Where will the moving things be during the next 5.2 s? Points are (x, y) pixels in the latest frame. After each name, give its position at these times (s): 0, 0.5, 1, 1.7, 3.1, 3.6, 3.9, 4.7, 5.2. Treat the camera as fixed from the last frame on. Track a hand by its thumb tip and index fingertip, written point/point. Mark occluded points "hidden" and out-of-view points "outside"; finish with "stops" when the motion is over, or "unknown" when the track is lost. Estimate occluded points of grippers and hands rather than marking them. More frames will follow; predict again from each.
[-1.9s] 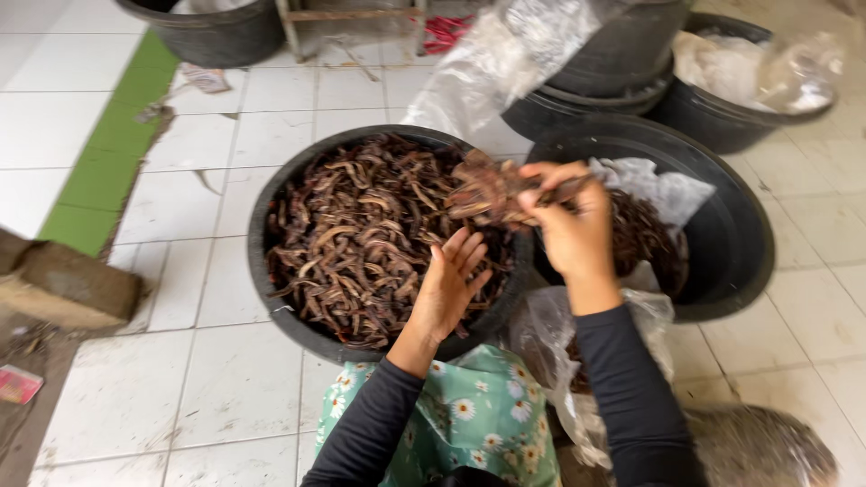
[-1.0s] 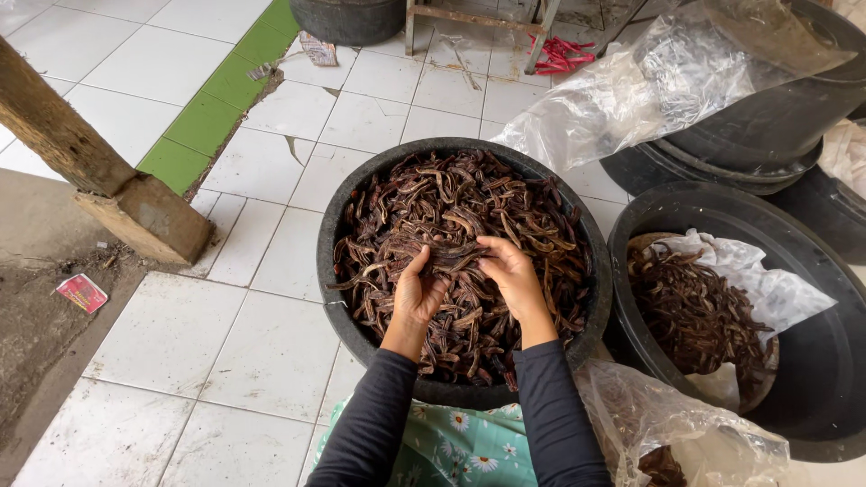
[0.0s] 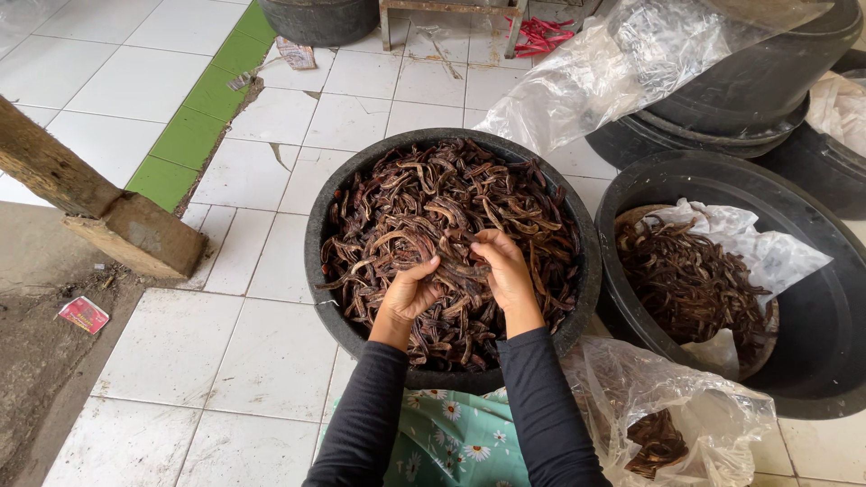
bunch of dried brown strips: (447, 265) (433, 256) (443, 261) (430, 269) (431, 266) (435, 262) (432, 266) (422, 258) (424, 270)
left hand: (434, 260)/(439, 257) (417, 240)/(424, 241) (437, 258)/(436, 251) (436, 267)/(435, 259) (440, 256)/(442, 254) (415, 239)/(446, 246) (437, 250)/(450, 261) (393, 235)/(421, 236) (437, 257)/(446, 262)
right hand: (476, 246)/(478, 243) (524, 233)/(529, 234) (471, 261)/(472, 236) (471, 255)/(483, 219) (446, 272)/(446, 248) (450, 252)/(450, 230) (442, 264)/(447, 250) (450, 259)/(458, 221) (465, 235)/(464, 226)

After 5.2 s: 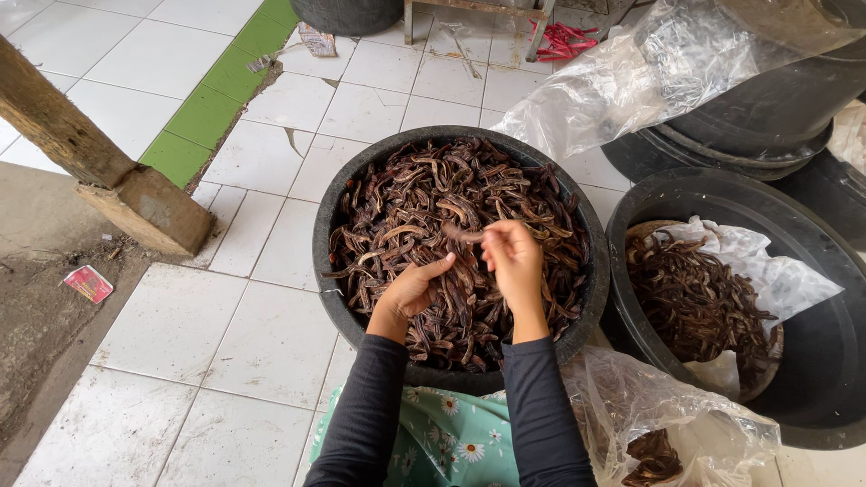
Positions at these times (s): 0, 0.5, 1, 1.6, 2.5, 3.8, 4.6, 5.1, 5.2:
bunch of dried brown strips: (436, 268) (437, 265) (441, 267) (436, 262) (429, 255) (430, 251) (444, 254) (453, 248) (444, 249)
left hand: (450, 255)/(458, 261) (447, 265)/(446, 259) (453, 270)/(454, 258) (445, 256)/(435, 242) (444, 261)/(437, 235) (429, 235)/(436, 239) (426, 231)/(439, 228) (435, 226)/(450, 229) (423, 220)/(435, 224)
right hand: (481, 235)/(481, 226) (476, 254)/(471, 247) (483, 244)/(486, 223) (460, 269)/(457, 258) (493, 241)/(497, 223) (479, 247)/(489, 222) (478, 241)/(480, 230) (474, 251)/(473, 236) (480, 249)/(478, 234)

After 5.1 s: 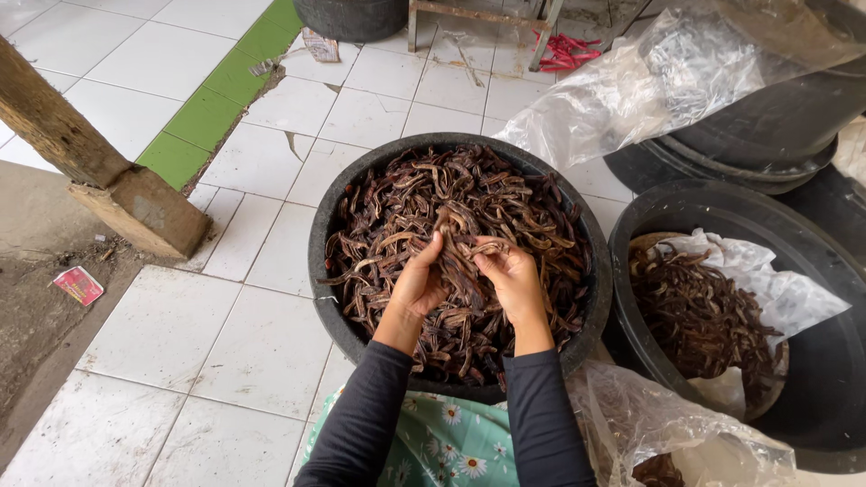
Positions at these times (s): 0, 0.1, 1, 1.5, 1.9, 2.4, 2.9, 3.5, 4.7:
bunch of dried brown strips: (453, 254) (445, 254) (450, 277) (436, 269) (450, 285) (449, 277) (448, 271) (428, 264) (428, 253)
left hand: (435, 231)/(451, 234) (423, 225)/(436, 230) (431, 243)/(453, 248) (402, 239)/(453, 242) (456, 268)/(459, 264) (444, 254)/(453, 261) (457, 272)/(455, 263) (449, 262)/(441, 259) (442, 255)/(446, 241)
right hand: (476, 257)/(475, 242) (481, 256)/(480, 240) (466, 278)/(464, 272) (475, 274)/(499, 235) (468, 274)/(464, 260) (461, 281)/(472, 264) (476, 272)/(479, 255) (524, 254)/(524, 251) (493, 262)/(496, 243)

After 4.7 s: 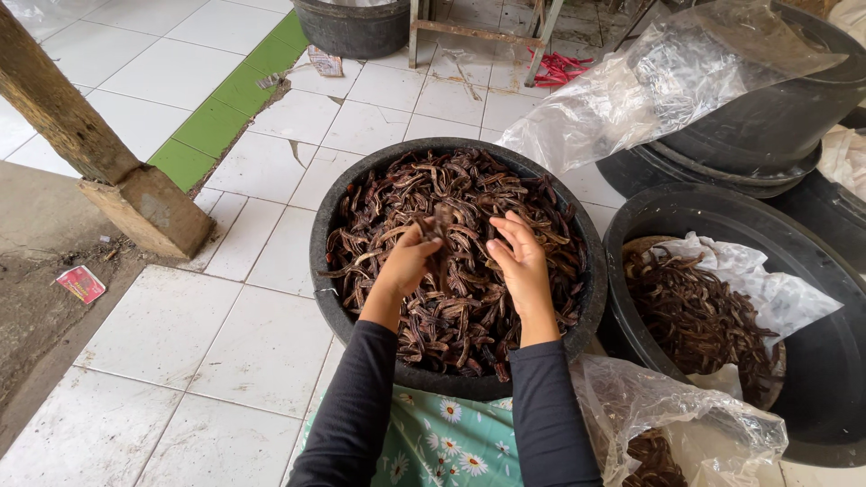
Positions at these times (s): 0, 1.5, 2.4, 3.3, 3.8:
bunch of dried brown strips: (426, 238) (412, 243) (445, 248) (435, 242) (418, 238)
left hand: (440, 240)/(444, 227) (402, 228)/(401, 222) (458, 272)/(467, 232) (456, 251)/(447, 220) (421, 230)/(411, 209)
right hand: (489, 242)/(492, 224) (491, 238)/(481, 238) (510, 226)/(505, 224) (516, 224)/(518, 211) (502, 231)/(503, 221)

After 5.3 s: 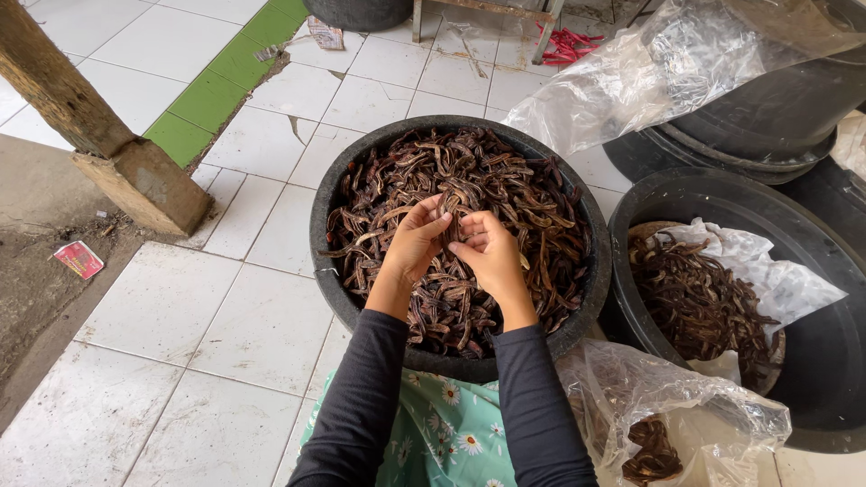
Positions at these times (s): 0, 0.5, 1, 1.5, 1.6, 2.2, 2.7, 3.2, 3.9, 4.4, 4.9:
bunch of dried brown strips: (449, 219) (443, 221) (431, 209) hidden hidden hidden hidden hidden hidden hidden hidden
clear plastic bag of dried strips: (668, 425) (668, 425) (668, 425) (668, 425) (668, 425) (668, 425) (668, 425) (668, 425) (668, 425) (680, 454) (666, 446)
left hand: (446, 214)/(444, 199) (448, 224)/(453, 213) (421, 203)/(418, 206) (432, 205)/(411, 183) (430, 205)/(414, 187) (455, 251)/(462, 233) (450, 228)/(449, 226) (340, 207)/(316, 195) (439, 244)/(446, 201) (608, 426)/(621, 356) (595, 412)/(620, 362)
right hand: (453, 244)/(463, 220) (516, 212)/(519, 198) (506, 214)/(506, 212) (502, 217)/(509, 203) (497, 220)/(509, 194) (474, 249)/(480, 242) (472, 234)/(476, 232) (482, 218)/(490, 200) (685, 452)/(678, 423) (585, 398)/(602, 358) (580, 434)/(579, 390)

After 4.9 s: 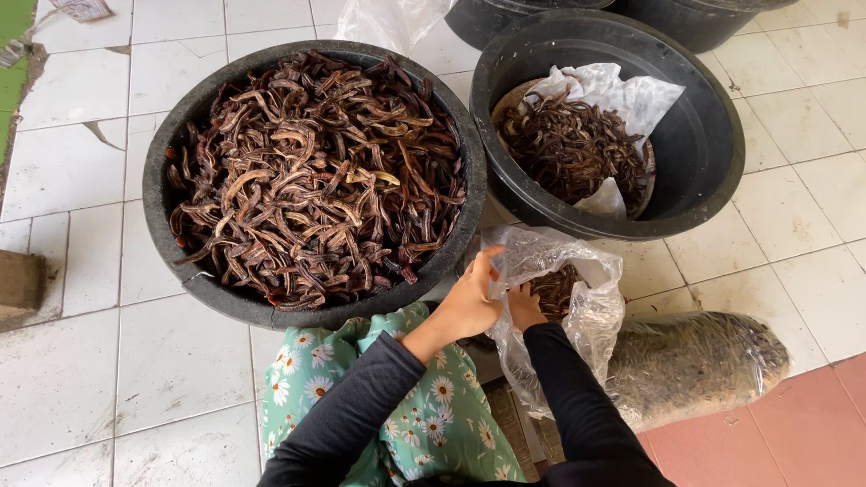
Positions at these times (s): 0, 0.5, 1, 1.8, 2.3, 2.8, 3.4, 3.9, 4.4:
bunch of dried brown strips: hidden hidden hidden (546, 295) (616, 302) (670, 265) (324, 175) (319, 213) (304, 201)
clear plastic bag of dried strips: (555, 308) (555, 309) (550, 310) (548, 315) (577, 310) (573, 310) (556, 305) stops
left hand: (491, 306)/(499, 250) (488, 302)/(501, 251) (488, 299)/(499, 250) (490, 295)/(502, 248) (492, 286)/(504, 240) (508, 285)/(507, 241) (317, 222)/(315, 163) (313, 186)/(327, 188) (291, 183)/(287, 181)
right hand: (513, 320)/(500, 284) (500, 319)/(490, 288) (498, 316)/(489, 293) (547, 308)/(555, 284) (601, 306)/(618, 290) (623, 262)/(654, 245) (346, 219)/(352, 168) (316, 215)/(325, 174) (315, 183)/(308, 174)

